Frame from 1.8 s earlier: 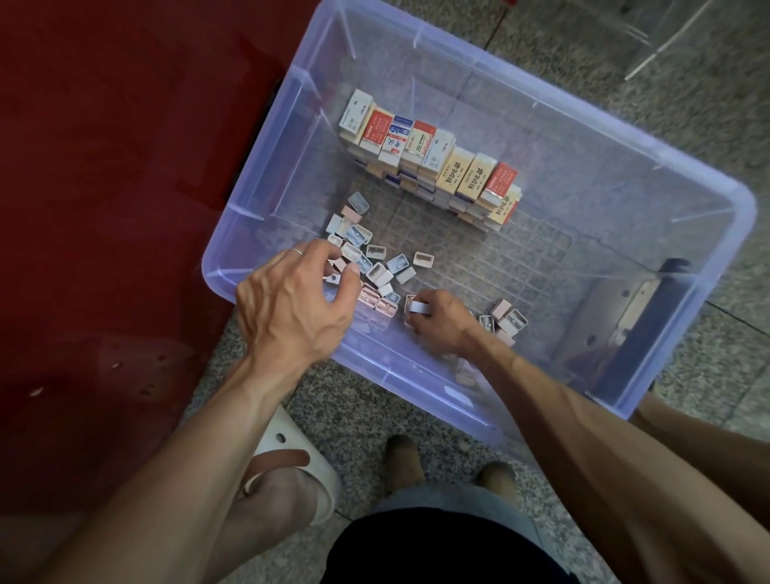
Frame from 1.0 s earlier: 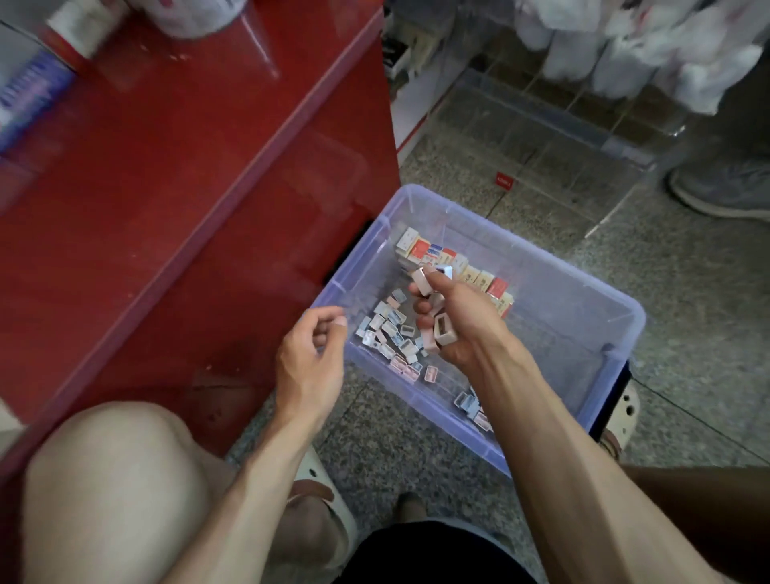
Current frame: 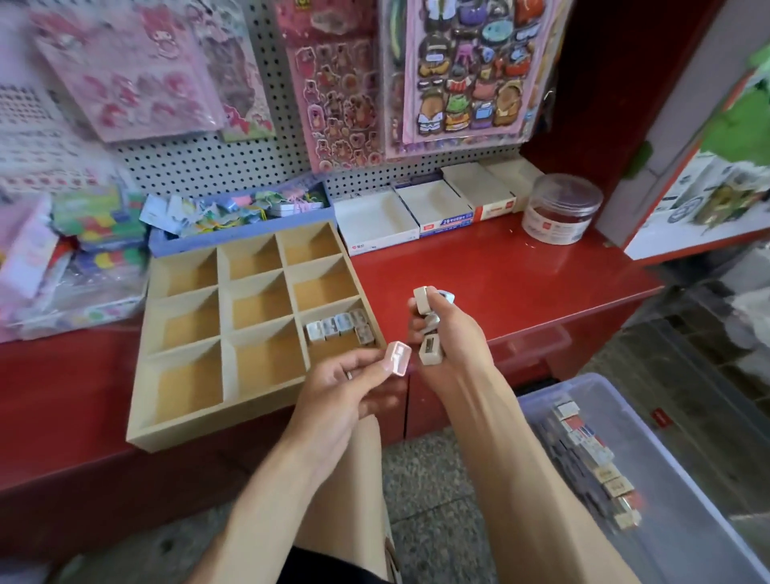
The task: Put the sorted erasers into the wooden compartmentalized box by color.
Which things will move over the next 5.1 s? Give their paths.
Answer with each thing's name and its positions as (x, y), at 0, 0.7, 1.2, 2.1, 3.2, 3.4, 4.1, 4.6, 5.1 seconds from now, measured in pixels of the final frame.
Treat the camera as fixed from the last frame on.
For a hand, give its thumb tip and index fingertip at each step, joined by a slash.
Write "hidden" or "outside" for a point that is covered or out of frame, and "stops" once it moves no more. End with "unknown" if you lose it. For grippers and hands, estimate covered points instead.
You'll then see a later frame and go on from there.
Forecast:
handful of small erasers: (430, 325) (433, 320) (420, 327) (409, 329) (412, 345) (413, 346) (411, 364) (399, 355) (420, 344)
small pink eraser: (398, 358) (336, 341) (345, 340) hidden (349, 338) stops
small white eraser: (422, 300) (421, 296) (407, 303) (378, 306) (328, 344) (329, 344) hidden hidden (333, 341)
small blue eraser: (446, 296) (444, 289) (429, 295) (405, 294) (393, 305) (391, 306) (368, 315) (353, 317) (318, 341)
left hand: (396, 364)/(402, 354) (329, 327)/(342, 328) (353, 335)/(353, 318) (380, 318)/(379, 300) (339, 343)/(337, 325) (341, 345)/(339, 324) (373, 335)/(368, 306) (362, 332)/(366, 304) (333, 350)/(334, 320)
right hand: (423, 293)/(420, 293) (423, 288)/(418, 291) (408, 296)/(403, 298) (385, 291)/(377, 309) (384, 308)/(383, 309) (384, 307)/(382, 315) (370, 319)/(374, 327) (354, 314)/(361, 323) (397, 303)/(392, 302)

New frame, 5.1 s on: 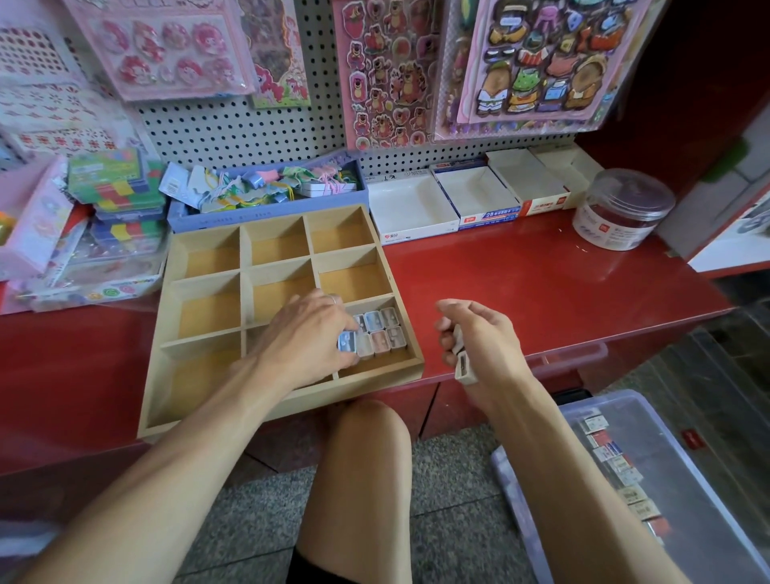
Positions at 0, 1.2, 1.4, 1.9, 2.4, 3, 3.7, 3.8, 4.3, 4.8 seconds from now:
handful of small erasers: (462, 359) (463, 359) (465, 359) (462, 353) (449, 347) (459, 343) (471, 338) (465, 342) (460, 350) hidden
small white eraser: hidden hidden hidden hidden hidden (414, 308) (379, 319) (386, 319) (389, 311) hidden
small white eraser: hidden hidden hidden hidden hidden hidden hidden hidden (458, 344) (435, 327)
small white eraser: hidden hidden hidden hidden hidden hidden hidden hidden (463, 359) (449, 352)
left hand: (363, 354)/(365, 320) (354, 352)/(366, 314) (348, 349)/(363, 320) (363, 352)/(360, 332) (441, 364)/(459, 339) (401, 308)/(415, 313) (385, 323)/(387, 308) (390, 323)/(391, 310) (393, 312)/(393, 294) (444, 350)/(443, 324)
right hand: (439, 309)/(435, 309) (443, 309)/(437, 311) (446, 310)/(441, 309) (449, 307)/(439, 300) (439, 303)/(432, 295) (407, 305)/(426, 338) (462, 321)/(450, 306) (458, 342)/(446, 311) (444, 324)/(436, 318) (438, 302)/(417, 308)

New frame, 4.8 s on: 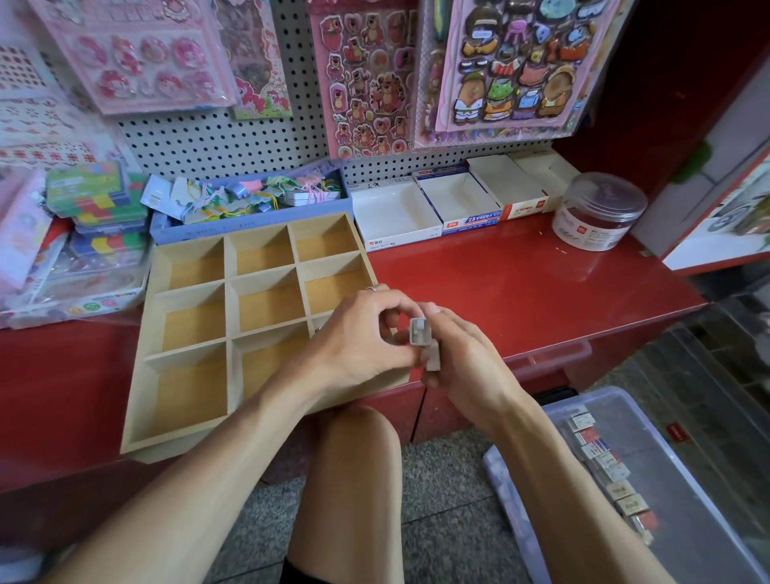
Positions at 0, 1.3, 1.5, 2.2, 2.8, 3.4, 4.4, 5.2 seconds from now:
small white eraser: (419, 331) (359, 323) stops
small white eraser: (433, 355) (434, 333) (430, 332) (348, 320) (343, 327) hidden hidden hidden
left hand: (428, 353)/(426, 328) (360, 324)/(361, 308) (367, 321)/(362, 302) (355, 326)/(356, 308) (344, 324)/(348, 311) (435, 349)/(442, 353) (533, 476)/(510, 453) (535, 478)/(503, 451)
right hand: (421, 306)/(401, 313) (424, 328)/(433, 333) (424, 328)/(428, 332) (420, 314)/(413, 315) (465, 328)/(457, 330) (579, 364)/(565, 359) (535, 484)/(545, 471) (495, 463)/(498, 472)

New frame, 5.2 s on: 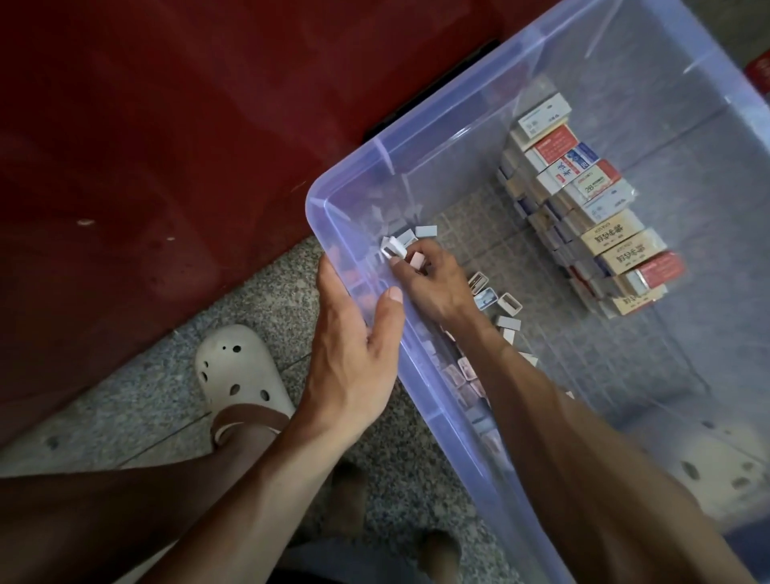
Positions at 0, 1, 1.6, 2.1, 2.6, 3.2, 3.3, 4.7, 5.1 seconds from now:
handful of pink and blue erasers: (407, 254) (450, 237) hidden hidden hidden hidden hidden hidden hidden
left hand: (395, 288)/(350, 248) (267, 252)/(275, 254) unknown
right hand: (392, 256)/(401, 266) (452, 169)/(456, 205) unknown

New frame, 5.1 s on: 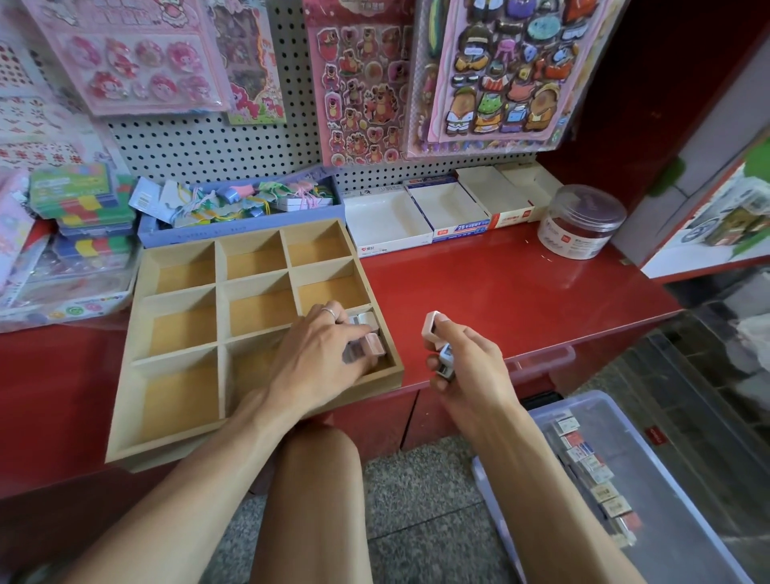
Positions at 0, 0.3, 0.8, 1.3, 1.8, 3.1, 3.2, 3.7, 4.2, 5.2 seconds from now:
handful of pink and blue erasers: (440, 346) (443, 352) (431, 363) (408, 365) (437, 362) (417, 357) (420, 354) (432, 374) (421, 366) hidden
small pink eraser: (432, 325) (435, 330) (413, 333) (381, 331) (359, 348) stops
small pink eraser: hidden hidden hidden hidden (431, 344) (343, 339) (337, 345) (343, 350) (343, 350) hidden
small blue eraser: hidden hidden hidden hidden (441, 364) (414, 352) (415, 348) (412, 351) (408, 355) (347, 345)
small blue eraser: hidden hidden hidden hidden (436, 379) (414, 366) (420, 366) (425, 374) (431, 383) (382, 376)
left hand: (378, 350)/(375, 323) (377, 354)/(371, 323) (403, 351)/(399, 314) (381, 345)/(389, 323) (373, 358)/(369, 323) (347, 356)/(349, 330) (343, 360)/(343, 334) (354, 358)/(347, 341) (350, 355)/(342, 339) (354, 356)/(363, 328)
right hand: (432, 319)/(429, 332) (434, 323)/(431, 335) (413, 323)/(411, 339) (380, 324)/(376, 347) (433, 341)/(420, 339) (405, 341)/(395, 332) (419, 348)/(403, 328) (417, 349)/(406, 335) (402, 349)/(406, 350) (353, 343)/(354, 359)

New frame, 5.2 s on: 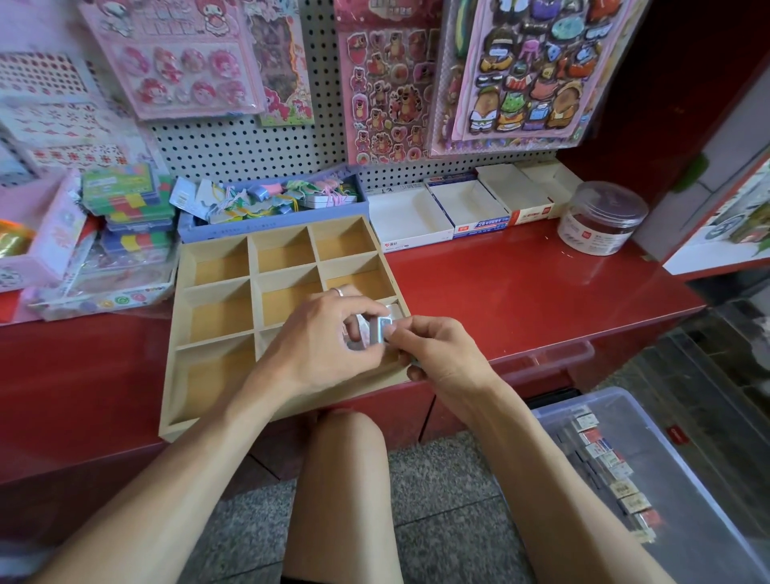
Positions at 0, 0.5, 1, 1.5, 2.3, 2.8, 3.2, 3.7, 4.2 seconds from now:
small blue eraser: (381, 329) (385, 330) (353, 341) (352, 343) (354, 349) stops
small blue eraser: (411, 360) (415, 358) (429, 330) (431, 330) (419, 321) (392, 307) stops
left hand: (385, 341)/(393, 316) (388, 348)/(396, 320) (362, 346)/(365, 327) (358, 349)/(359, 333) (416, 332)/(423, 307) (396, 314)/(402, 293) (397, 310)/(402, 303) (469, 329)/(469, 324) (594, 449)/(604, 463)
right hand: (382, 330)/(384, 345) (382, 331)/(392, 345) (414, 326)/(419, 321) (426, 331)/(431, 332) (416, 318)/(418, 324) (480, 307)/(473, 309) (553, 334)/(545, 331) (603, 361)/(594, 355) (704, 495)/(689, 488)

